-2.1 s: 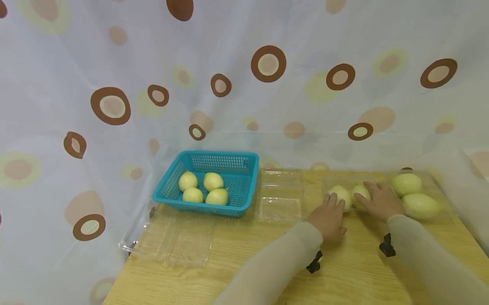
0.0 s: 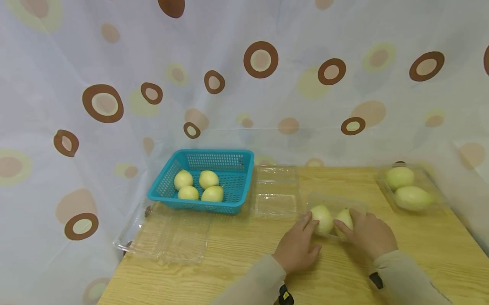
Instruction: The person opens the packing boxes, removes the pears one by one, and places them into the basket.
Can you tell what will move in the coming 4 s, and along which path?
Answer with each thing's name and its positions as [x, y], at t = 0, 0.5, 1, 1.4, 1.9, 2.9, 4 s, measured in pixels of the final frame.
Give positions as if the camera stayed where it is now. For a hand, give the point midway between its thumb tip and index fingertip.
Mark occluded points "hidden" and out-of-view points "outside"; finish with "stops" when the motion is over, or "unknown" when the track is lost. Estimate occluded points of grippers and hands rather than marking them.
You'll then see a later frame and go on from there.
left hand: [321, 229] [318, 229] [311, 225] [329, 245] [346, 242] stops
right hand: [344, 215] [342, 215] [348, 211] [354, 225] [359, 243] [363, 242] [367, 242]

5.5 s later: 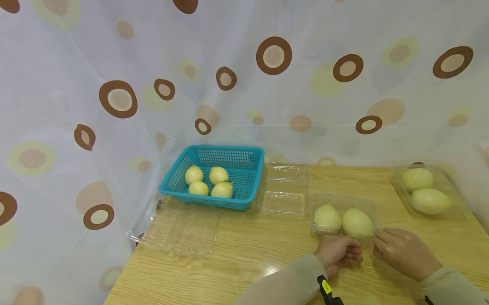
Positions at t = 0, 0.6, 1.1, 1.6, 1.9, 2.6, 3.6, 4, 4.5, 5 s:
clear plastic clamshell box: [345, 218] [344, 218] [344, 217] [344, 216] [344, 216] [347, 216] [349, 212] [350, 208] stops
right hand: [380, 241] [381, 241] [379, 240] [380, 239] [380, 239] [389, 221] [384, 197] [384, 187] [380, 193] [379, 195]

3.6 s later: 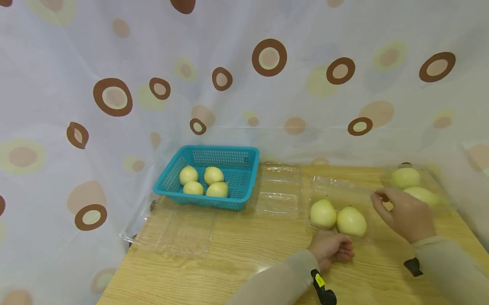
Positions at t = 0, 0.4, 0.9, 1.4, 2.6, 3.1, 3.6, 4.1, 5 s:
pale yellow pear: [323, 213] [323, 213] [323, 213] [323, 213] [325, 212] [325, 212] [325, 211] [328, 202] [250, 161]
left hand: [352, 237] [351, 237] [351, 237] [351, 237] [330, 204] [332, 218] [333, 215] [332, 201] [258, 160]

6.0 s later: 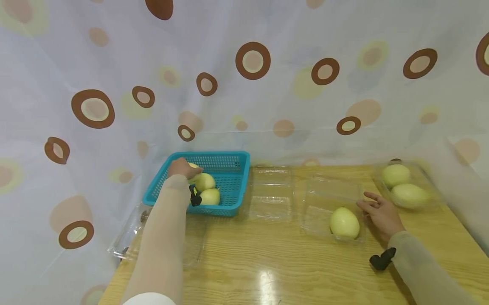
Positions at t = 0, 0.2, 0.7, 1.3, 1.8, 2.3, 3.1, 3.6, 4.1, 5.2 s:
pale yellow pear: [192, 171] [192, 174] [192, 179] [193, 180] [194, 186] stops
left hand: [202, 166] [201, 169] [201, 174] [201, 178] [201, 174] [231, 163] [321, 199] [337, 216] [343, 219] [344, 209]

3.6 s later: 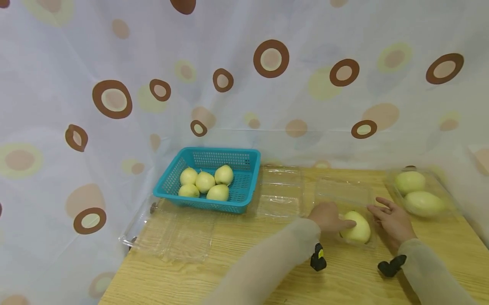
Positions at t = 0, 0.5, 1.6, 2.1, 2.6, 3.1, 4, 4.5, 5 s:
pale yellow pear: [355, 227] [357, 227] [353, 221] [326, 193] [286, 167] [237, 167] [235, 179] [238, 184] [237, 183]
left hand: [348, 221] [354, 224] [355, 214] [332, 190] [291, 165] [244, 164] [242, 176] [244, 179] [274, 168]

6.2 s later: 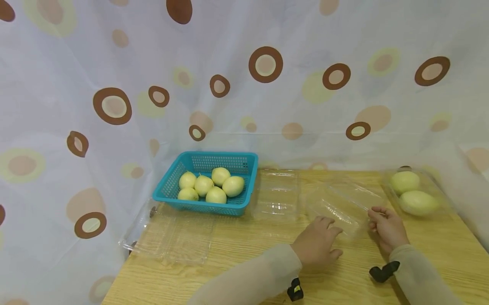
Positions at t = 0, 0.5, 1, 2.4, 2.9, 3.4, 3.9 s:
clear plastic clamshell box: [344, 208] [333, 203] [334, 191] [339, 186] stops
closed clear box with two pears: [414, 193] [414, 193] [414, 193] [416, 193] [413, 193] [415, 199] [413, 210]
left hand: [344, 236] [333, 218] [329, 210] [387, 224] [402, 230] [401, 231] [404, 236]
right hand: [369, 207] [360, 202] [350, 195] [415, 182] [412, 183] [411, 188] [412, 196]

